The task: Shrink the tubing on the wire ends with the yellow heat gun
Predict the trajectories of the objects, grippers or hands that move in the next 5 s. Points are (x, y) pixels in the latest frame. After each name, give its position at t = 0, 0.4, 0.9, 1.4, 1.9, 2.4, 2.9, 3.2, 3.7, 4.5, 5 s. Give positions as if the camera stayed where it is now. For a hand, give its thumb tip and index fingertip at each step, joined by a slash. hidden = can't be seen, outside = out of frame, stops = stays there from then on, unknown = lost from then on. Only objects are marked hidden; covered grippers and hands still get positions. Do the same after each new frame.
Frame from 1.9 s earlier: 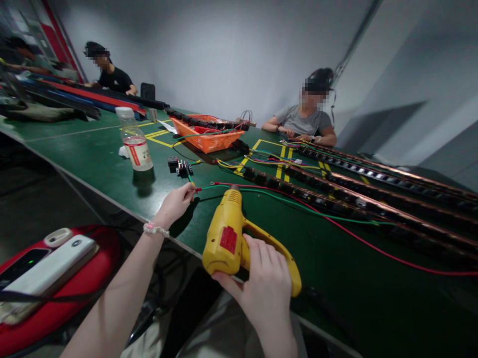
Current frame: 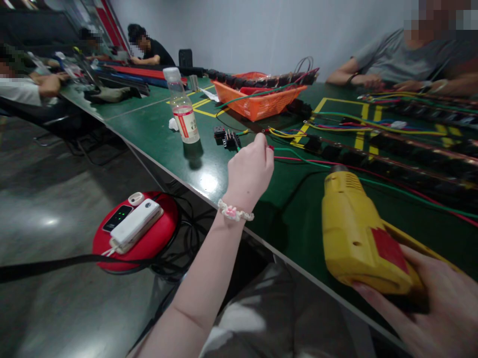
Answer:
yellow heat gun: hidden (347, 232) (289, 211) (285, 212) (347, 232) (366, 245) (289, 222) (267, 217) (268, 220) (330, 219) (373, 233)
long green wire with ring terminal: (377, 184) (368, 174) (371, 173) (391, 176) (410, 187) (415, 199) (401, 195) (410, 182) (412, 183) (427, 189) (441, 191)
left hand: (268, 148)/(271, 152) (256, 163)/(259, 166) (264, 164)/(264, 168) (259, 161)/(262, 167) (245, 152)/(249, 156) (245, 153)/(249, 157) (251, 159)/(256, 161) (253, 159)/(256, 161) (249, 159)/(252, 161) (249, 161)/(253, 163) (245, 153)/(249, 156)

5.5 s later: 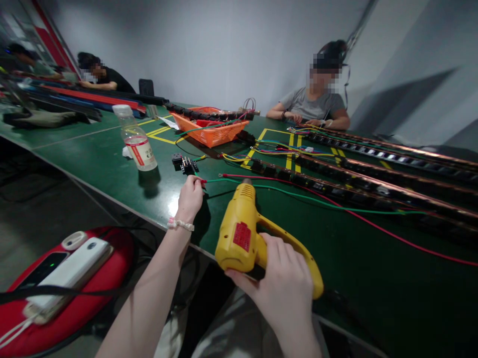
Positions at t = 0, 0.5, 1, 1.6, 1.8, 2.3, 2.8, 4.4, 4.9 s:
yellow heat gun: (241, 231) (210, 230) (234, 234) (304, 240) (304, 239) (250, 227) (226, 221) stops
long green wire with ring terminal: (305, 197) (305, 196) (305, 197) (315, 199) (314, 200) (303, 195) (287, 196) stops
left hand: (198, 181)/(202, 181) (200, 180)/(203, 181) (199, 182)/(203, 182) (200, 182)/(204, 181) (200, 184)/(205, 181) (201, 185)/(205, 180) (196, 181)/(198, 170) (230, 156)/(230, 141) (342, 226)/(355, 248)
right hand: (229, 269)/(261, 239) (196, 271)/(231, 235) (225, 281)/(255, 237) (295, 279)/(325, 251) (294, 277)/(327, 251) (244, 263)/(273, 236) (217, 260)/(247, 225) outside unknown

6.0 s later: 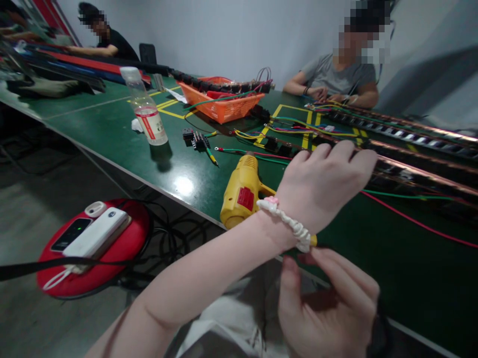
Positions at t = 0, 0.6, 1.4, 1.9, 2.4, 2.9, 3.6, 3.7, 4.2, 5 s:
yellow heat gun: (243, 194) (243, 194) (246, 190) (265, 190) (256, 189) (242, 185) (300, 211) (313, 214) (314, 213) (325, 214)
long green wire with ring terminal: (273, 158) (273, 158) (320, 169) (326, 169) (324, 167) (327, 169) (336, 163) (335, 169) (346, 173) (336, 182)
long black wrapped wire harness: (388, 184) (388, 184) (388, 184) (388, 184) (388, 184) (388, 184) (388, 184) (388, 184) (388, 184) (425, 200)
left hand: (353, 161)/(358, 170) (318, 153)/(321, 161) (239, 155)/(245, 149) (237, 149)/(241, 150) (238, 141)/(239, 144) (235, 148)/(237, 152) (232, 146)/(234, 151) (232, 148)/(234, 153) (236, 146)/(237, 150) (274, 151)/(273, 147)
right hand: (287, 252)/(298, 250) (271, 254)/(260, 233) (239, 228)/(263, 192) (258, 227)/(280, 201) (250, 229)/(275, 202) (231, 226)/(255, 197) (293, 252)/(315, 224) (304, 254)/(327, 227) (301, 258)/(328, 229) (310, 261)/(323, 230)

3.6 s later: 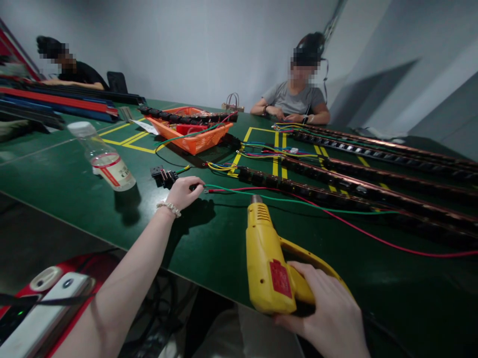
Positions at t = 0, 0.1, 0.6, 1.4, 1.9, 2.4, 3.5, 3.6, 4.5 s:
yellow heat gun: (270, 264) (283, 264) (287, 262) (302, 267) (298, 263) (273, 255) (232, 235) (231, 234) (234, 236)
long green wire with ring terminal: (297, 202) (298, 208) (308, 210) (303, 219) stops
long black wrapped wire harness: (347, 203) (347, 203) (347, 203) (378, 217) (392, 222) (380, 217) (342, 211) (342, 211) (347, 212)
left hand: (202, 185)/(206, 188) (203, 188)/(207, 190) (206, 184)/(209, 186) (246, 181)/(245, 176) (259, 192)/(260, 185) (223, 191)/(229, 183) (214, 186)/(210, 193) (213, 181)/(210, 190) (211, 176)/(207, 188)
right hand: (271, 311)/(290, 266) (282, 310)/(301, 268) (280, 313)/(302, 269) (286, 326)/(298, 272) (289, 323)/(302, 271) (260, 309)/(280, 272) (224, 276)/(248, 253) (227, 277)/(247, 253) (251, 228)/(247, 228)

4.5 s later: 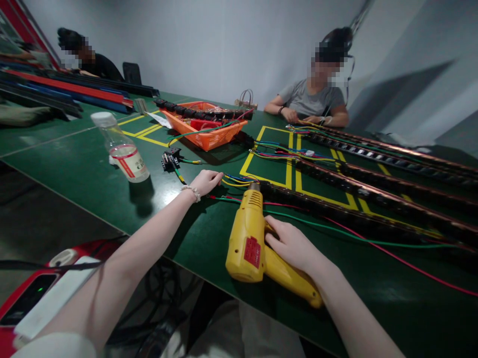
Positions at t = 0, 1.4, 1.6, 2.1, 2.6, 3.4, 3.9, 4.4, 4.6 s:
yellow heat gun: (249, 239) (204, 231) (208, 233) (243, 235) (240, 238) (202, 229) (223, 234) (246, 232) (241, 236)
long black wrapped wire harness: (367, 223) (378, 229) (383, 230) (383, 230) (383, 230) (402, 238) (397, 236) (390, 234) (380, 231)
right hand: (264, 231)/(260, 230) (226, 223)/(226, 219) (232, 225)/(231, 221) (264, 229)/(262, 226) (261, 231)/(259, 230) (225, 223)/(225, 217) (247, 228)/(246, 224) (268, 229)/(265, 226) (262, 229)/(258, 227)

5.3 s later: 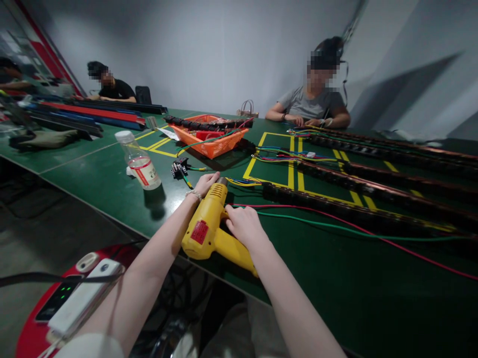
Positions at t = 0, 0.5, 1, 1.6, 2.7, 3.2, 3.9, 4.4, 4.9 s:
yellow heat gun: (205, 224) (216, 231) (248, 228) (229, 234) (237, 235) (255, 231) (218, 233) (209, 231) (236, 239)
long black wrapped wire harness: (370, 219) (375, 221) (381, 222) (378, 220) (374, 218) (376, 219) (375, 219) (378, 219) (373, 219)
right hand: (228, 218)/(228, 215) (239, 224)/(239, 221) (270, 225)/(269, 223) (251, 228)/(250, 226) (256, 229)/(255, 226) (275, 227)/(273, 226) (239, 227)/(238, 223) (228, 227)/(229, 217) (255, 229)/(254, 227)

